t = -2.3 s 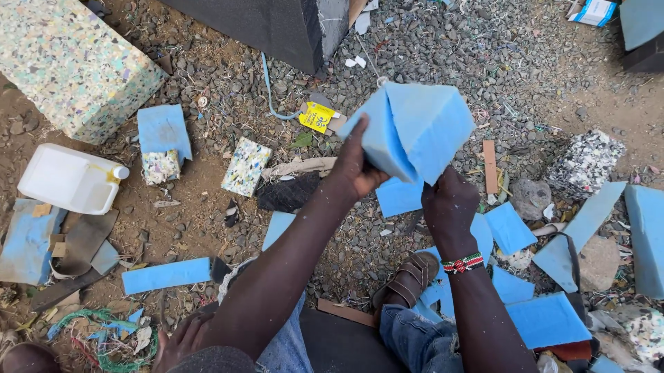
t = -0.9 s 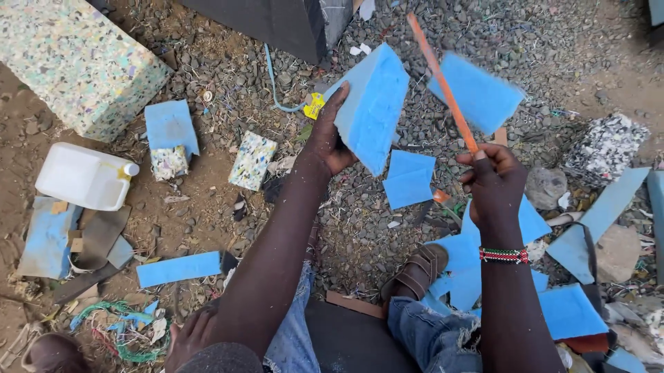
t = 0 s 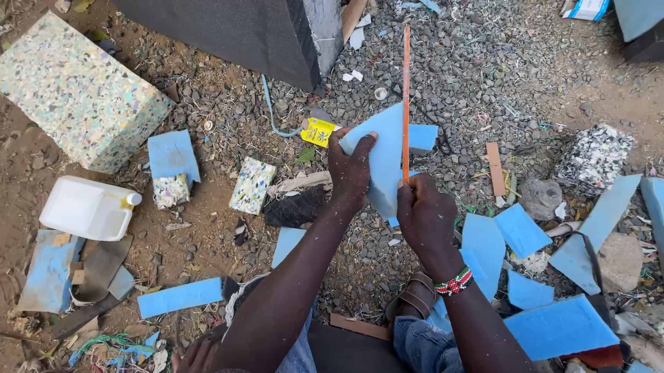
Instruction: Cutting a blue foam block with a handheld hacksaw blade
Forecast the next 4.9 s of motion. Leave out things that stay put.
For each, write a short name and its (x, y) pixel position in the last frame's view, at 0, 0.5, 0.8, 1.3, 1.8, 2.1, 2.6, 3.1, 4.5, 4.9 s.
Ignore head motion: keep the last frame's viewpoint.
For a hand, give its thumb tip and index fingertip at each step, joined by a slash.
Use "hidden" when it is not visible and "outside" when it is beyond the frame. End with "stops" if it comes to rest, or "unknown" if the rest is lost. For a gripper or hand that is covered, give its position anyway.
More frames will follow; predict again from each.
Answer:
orange hacksaw blade: (406, 104) (417, 97) (424, 90) (426, 85) (397, 91) (376, 97) (347, 117) (326, 135) (415, 115) (524, 90)
blue foam block: (380, 155) (387, 155) (393, 161) (398, 158) (374, 142) (357, 134) (325, 123) (296, 117) (267, 112) (389, 165)
left hand: (377, 131)/(354, 129) (392, 138)/(360, 133) (400, 142)/(367, 136) (401, 141)/(368, 136) (375, 124)/(346, 126) (354, 115)/(328, 121) (311, 103)/(290, 114) (270, 98)/(263, 111) (231, 110)/(257, 119) (356, 127)/(360, 139)
right hand: (405, 181)/(404, 193) (413, 176)/(413, 186) (416, 172)/(418, 182) (421, 164)/(424, 178) (399, 174)/(402, 191) (385, 181)/(388, 200) (367, 200)/(369, 215) (352, 217)/(361, 224) (435, 202)/(441, 206) (416, 181)/(415, 168)

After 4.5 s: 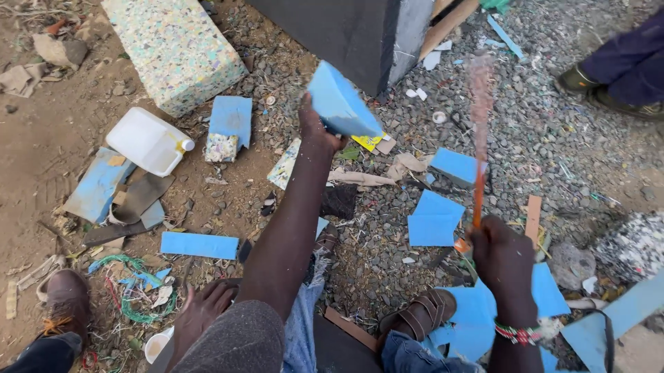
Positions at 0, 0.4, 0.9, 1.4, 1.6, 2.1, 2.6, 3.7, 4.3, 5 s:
orange hacksaw blade: (480, 143) (602, 148) (575, 145) (489, 121) (487, 120) (462, 124) (432, 129) (451, 118) (475, 117) (467, 119)
blue foam block: (340, 102) (438, 183) (453, 171) (457, 174) (457, 172) (442, 153) (414, 126) (431, 166) (448, 181) (442, 168)
left hand: (311, 90)/(328, 105) (419, 138)/(417, 151) (437, 195)/(443, 144) (433, 186)/(448, 147) (439, 182)/(448, 143) (429, 164)/(429, 129) (403, 138)/(396, 102) (444, 145)/(427, 141) (463, 160)/(442, 158) (453, 141)/(432, 146)
right hand: (475, 230)/(479, 235) (465, 204)/(466, 192) (495, 201)/(482, 210) (483, 202)/(473, 220) (481, 201)/(470, 218) (468, 203)/(459, 222) (450, 205)/(446, 224) (451, 206)/(445, 220) (465, 195)/(457, 211) (459, 199)/(452, 214)

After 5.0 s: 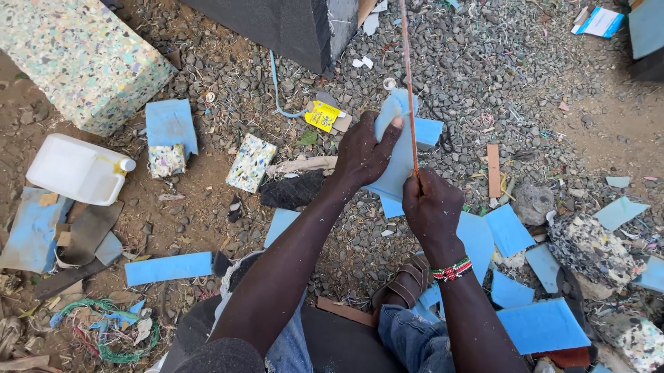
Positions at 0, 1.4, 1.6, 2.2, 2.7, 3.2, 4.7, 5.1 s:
orange hacksaw blade: (410, 88) (416, 83) (393, 82) (377, 89) (415, 81) (421, 91) (392, 91) (387, 109)
blue foam block: (394, 145) (402, 154) (389, 138) (378, 127) (406, 146) (408, 150) (388, 139) (364, 129)
left hand: (399, 116)/(381, 122) (411, 131)/(391, 131) (391, 112)/(372, 114) (370, 94)/(356, 104) (413, 129)/(390, 128) (421, 127)/(397, 97) (400, 110)/(372, 85) (329, 81)/(335, 86)
right hand: (418, 172)/(413, 189) (423, 170)/(421, 193) (413, 174)/(412, 195) (406, 178)/(405, 197) (422, 166)/(423, 191) (423, 168)/(421, 194) (412, 176)/(415, 196) (415, 195)/(421, 213)

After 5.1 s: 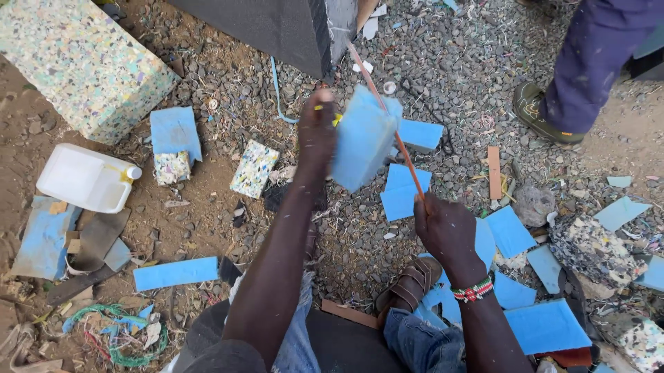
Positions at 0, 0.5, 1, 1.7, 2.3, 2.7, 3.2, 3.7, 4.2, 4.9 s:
orange hacksaw blade: (387, 119) (524, 238) outside outside outside outside (439, 294) (441, 261) (378, 149) (76, 89)
blue foam block: (365, 137) (496, 222) stops
left hand: (330, 95)/(336, 98) (344, 194)/(343, 196) (377, 223)/(368, 223) (416, 243)/(395, 239) (422, 265)/(412, 239) (326, 227)/(315, 216) (299, 311)/(270, 264) (321, 316)/(270, 276) (333, 290)/(292, 256) (366, 196)/(352, 181)
right hand: (416, 203)/(422, 219) (546, 359)/outside unknown

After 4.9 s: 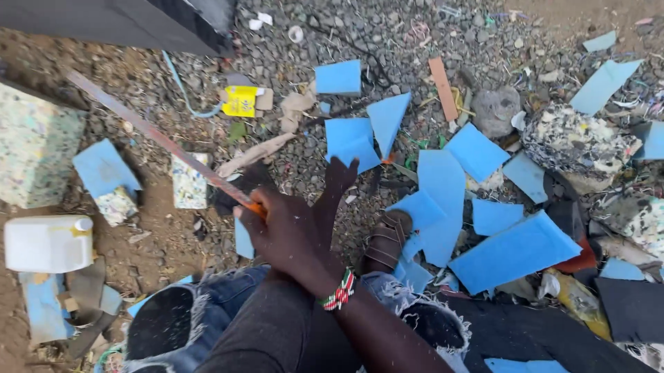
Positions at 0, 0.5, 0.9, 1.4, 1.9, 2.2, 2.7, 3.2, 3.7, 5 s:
orange hacksaw blade: (166, 143) (301, 131) (435, 139) (444, 159) (454, 151) (472, 154) (464, 160) (464, 151) (432, 140) (408, 144)
blue foam block: (388, 119) (391, 162) (378, 211) (380, 186) (402, 183) (433, 184) (436, 181) (410, 166) (412, 191) (417, 193)
left hand: (381, 230)/(369, 216) (382, 205)/(376, 203) (354, 211)/(361, 197) (381, 169)/(381, 181) (397, 178)/(389, 173) (424, 211)/(416, 177) (401, 184)/(388, 170) (406, 191)/(385, 167) (408, 185)/(399, 176) (403, 182)/(399, 178)
right hand: (240, 210)/(247, 208) (320, 197)/(318, 206) (419, 199)/(429, 203) (407, 210)/(415, 211) (424, 210)/(430, 209) (454, 203)/(445, 208) (433, 205)/(450, 193) (438, 207)/(447, 195) (431, 214)/(421, 216) (422, 213)/(414, 226)

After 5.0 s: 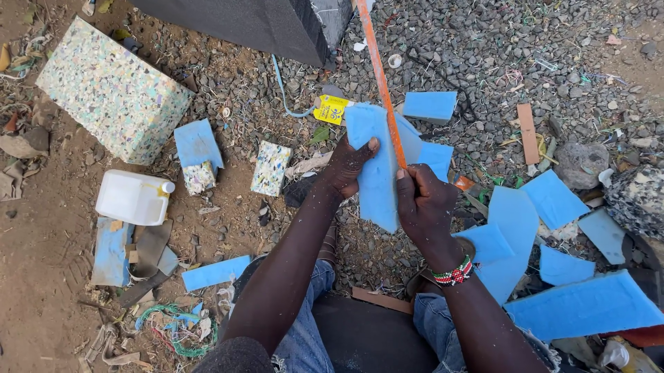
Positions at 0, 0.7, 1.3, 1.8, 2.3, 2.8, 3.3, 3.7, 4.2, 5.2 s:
orange hacksaw blade: (381, 83) (397, 80) (379, 85) (360, 92) (345, 103) (332, 128) (325, 157) (354, 135) (412, 94) (426, 104)
blue foam block: (381, 161) (383, 163) (379, 159) (367, 148) (350, 141) (310, 125) (261, 123) (227, 118) (399, 161) (404, 146)
left hand: (383, 130)/(380, 125) (392, 134)/(387, 121) (381, 127)/(377, 119) (360, 108)/(361, 109) (334, 97)/(342, 98) (295, 80)/(298, 99) (220, 94)/(252, 105) (207, 126)/(233, 112) (387, 152)/(407, 168) (393, 141)/(394, 140)
right hand: (407, 167)/(401, 183) (415, 165)/(408, 181) (407, 170)/(401, 187) (399, 176)/(395, 194) (391, 182)/(393, 201) (380, 192)/(383, 206) (374, 206)/(376, 218) (399, 198)/(407, 209) (406, 184)/(421, 141) (415, 165)/(425, 152)

